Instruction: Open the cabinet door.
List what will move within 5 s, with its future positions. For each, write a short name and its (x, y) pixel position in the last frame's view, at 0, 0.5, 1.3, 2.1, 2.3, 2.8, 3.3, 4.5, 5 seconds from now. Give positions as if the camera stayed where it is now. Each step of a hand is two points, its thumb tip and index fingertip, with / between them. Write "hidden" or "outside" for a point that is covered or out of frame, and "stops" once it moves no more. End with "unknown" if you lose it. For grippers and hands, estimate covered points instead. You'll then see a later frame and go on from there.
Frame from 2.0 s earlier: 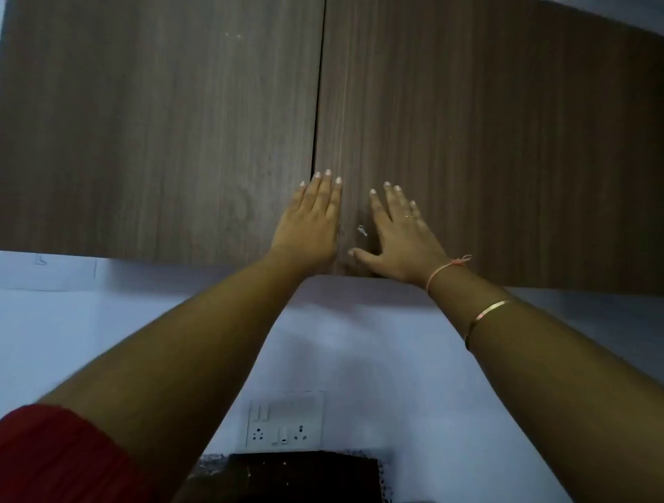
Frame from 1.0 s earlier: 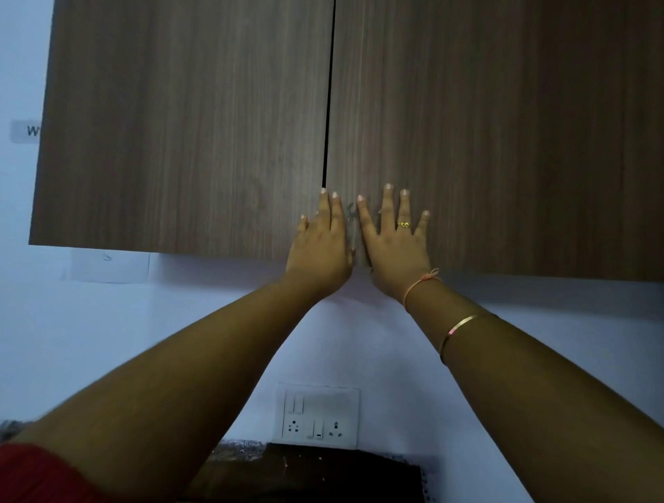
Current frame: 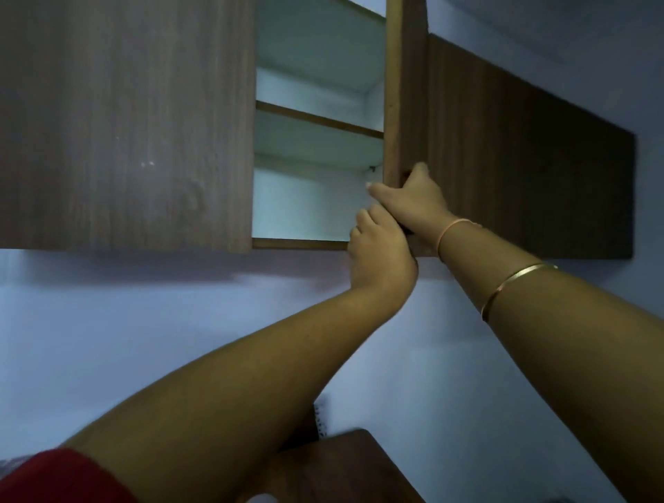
wooden cabinet door: (407, 109) (513, 105) (608, 148) (633, 142) (636, 132) (604, 105) (402, 83) stops
left hand: (389, 233)/(376, 208) (519, 237)/(501, 205) (663, 247)/(633, 206) outside/(653, 210) (637, 270)/(641, 226) (526, 266)/(527, 224) (365, 253)/(369, 211) (222, 252)/(225, 200) (218, 244)/(221, 202)
right hand: (366, 177)/(396, 174) (488, 191)/(495, 192) (629, 201)/(628, 197) (639, 201)/outside (639, 206)/outside (544, 207)/(560, 160) (420, 226)/(422, 202) (237, 181)/(256, 176) (236, 175)/(244, 193)

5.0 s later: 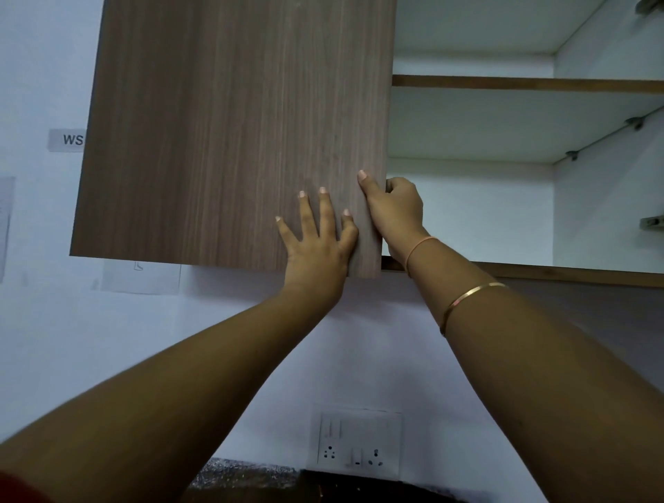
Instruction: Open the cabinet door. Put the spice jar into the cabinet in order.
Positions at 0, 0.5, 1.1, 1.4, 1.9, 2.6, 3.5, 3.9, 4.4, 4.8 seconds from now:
wooden cabinet door: (239, 135) (223, 111) (134, 46) outside outside outside outside outside (5, 220) (5, 220)
left hand: (338, 262)/(342, 206) (338, 261)/(332, 194) (251, 242)/(222, 120) (134, 220)/(77, 51) outside unknown
right hand: (362, 168)/(373, 193) (356, 150)/(372, 180) (235, 13)/(279, 67) outside unknown

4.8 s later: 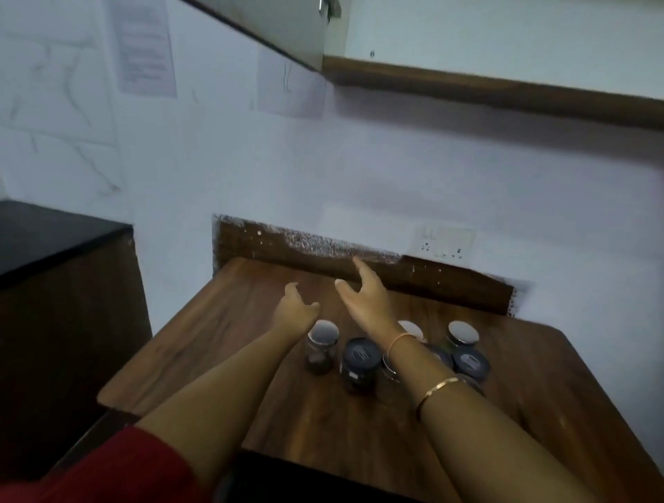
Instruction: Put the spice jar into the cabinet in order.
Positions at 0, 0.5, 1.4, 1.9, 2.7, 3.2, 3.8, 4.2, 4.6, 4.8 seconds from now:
black pepper jar with steel lid: (322, 346) (322, 346) (322, 314) (350, 244) (440, 191) (441, 191) (418, 183) (415, 180) (409, 171) (406, 160)
left hand: (316, 303)/(293, 284) (295, 340)/(300, 341) (299, 306)/(301, 306) (334, 240)/(351, 255) (437, 198)/(420, 191) (446, 203)/(429, 180) (434, 198)/(398, 164) (422, 192)/(397, 167) (414, 186)/(390, 160) (414, 176)/(385, 142)
right hand: (337, 277)/(354, 254) (330, 336)/(343, 317) (317, 304)/(331, 295) (360, 222)/(366, 204) (453, 185)/(435, 180) (460, 182)/(430, 177) (439, 177)/(420, 171) (433, 172)/(422, 167) (431, 163)/(418, 158) (419, 156)/(408, 148)

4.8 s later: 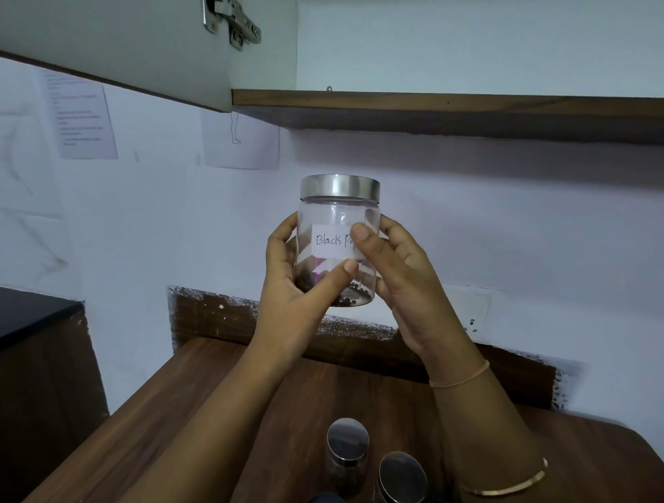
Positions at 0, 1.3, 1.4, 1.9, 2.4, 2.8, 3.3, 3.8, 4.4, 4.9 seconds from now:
black pepper jar with steel lid: (337, 241) (324, 33) (318, 38) (290, 57) (285, 60) stops
cloves jar with steel lid: (348, 453) (348, 453) (348, 453) (348, 453) (348, 453) (348, 453) (348, 453) (348, 453) (322, 431) (278, 365)
left hand: (354, 266)/(307, 209) (287, 129)/(286, 97) (286, 127)/(287, 96) (281, 131)/(286, 94) (276, 141)/(285, 100) (298, 148)/(289, 96) (311, 350)/(302, 310) (299, 457)/(293, 412) (281, 427)/(272, 413) (242, 363)/(293, 383)
right hand: (354, 235)/(349, 213) (305, 10)/(338, 9) (300, 18)/(329, 22) (268, 46)/(300, 42) (273, 69)/(290, 62) (281, 91)/(284, 95) (295, 317)/(299, 292) (322, 439)/(344, 403) (311, 433)/(334, 393) (281, 353)/(299, 307)

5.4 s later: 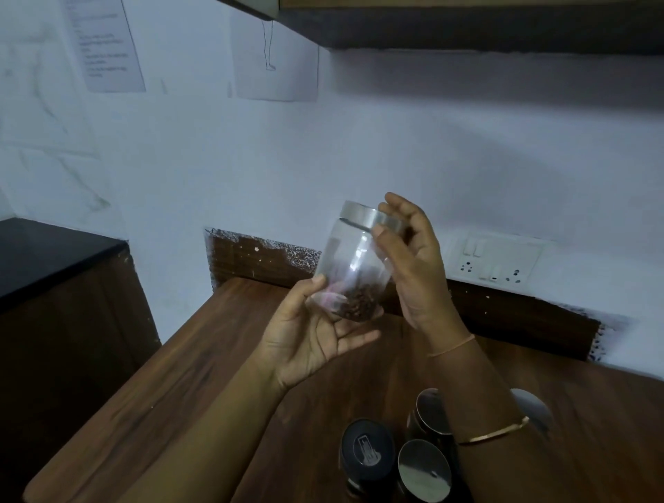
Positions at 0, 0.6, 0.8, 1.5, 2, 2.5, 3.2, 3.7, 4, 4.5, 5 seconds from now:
cloves jar with steel lid: (358, 261) (327, 231) (300, 238) (286, 244) (359, 243) (492, 227) (523, 183) outside outside outside outside
left hand: (336, 279)/(369, 282) (369, 284)/(315, 237) (361, 295)/(293, 233) (314, 281)/(302, 221) (374, 295)/(368, 213) (463, 284)/(442, 192) (471, 226)/(438, 194) (441, 24)/(446, 21) (393, 37)/outside (371, 48)/(373, 4) (376, 52)/(372, 5)
right hand: (371, 227)/(383, 196) (382, 191)/(364, 196) (361, 193)/(344, 197) (380, 189)/(331, 191) (434, 168)/(350, 182) (525, 153)/(422, 165) (555, 120)/(482, 136) outside outside outside outside

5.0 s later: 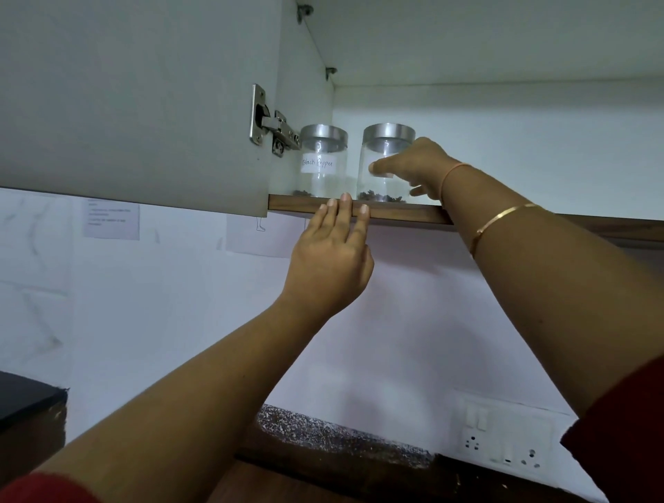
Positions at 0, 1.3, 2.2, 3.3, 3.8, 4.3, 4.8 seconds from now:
left hand: (356, 246)/(352, 211) (356, 496)/(346, 438) outside outside outside outside/(502, 495) outside/(534, 494)
right hand: (372, 166)/(392, 156) (389, 439)/(377, 415) outside outside/(458, 476) outside/(522, 428) (637, 497)/(549, 427) outside/(567, 418)

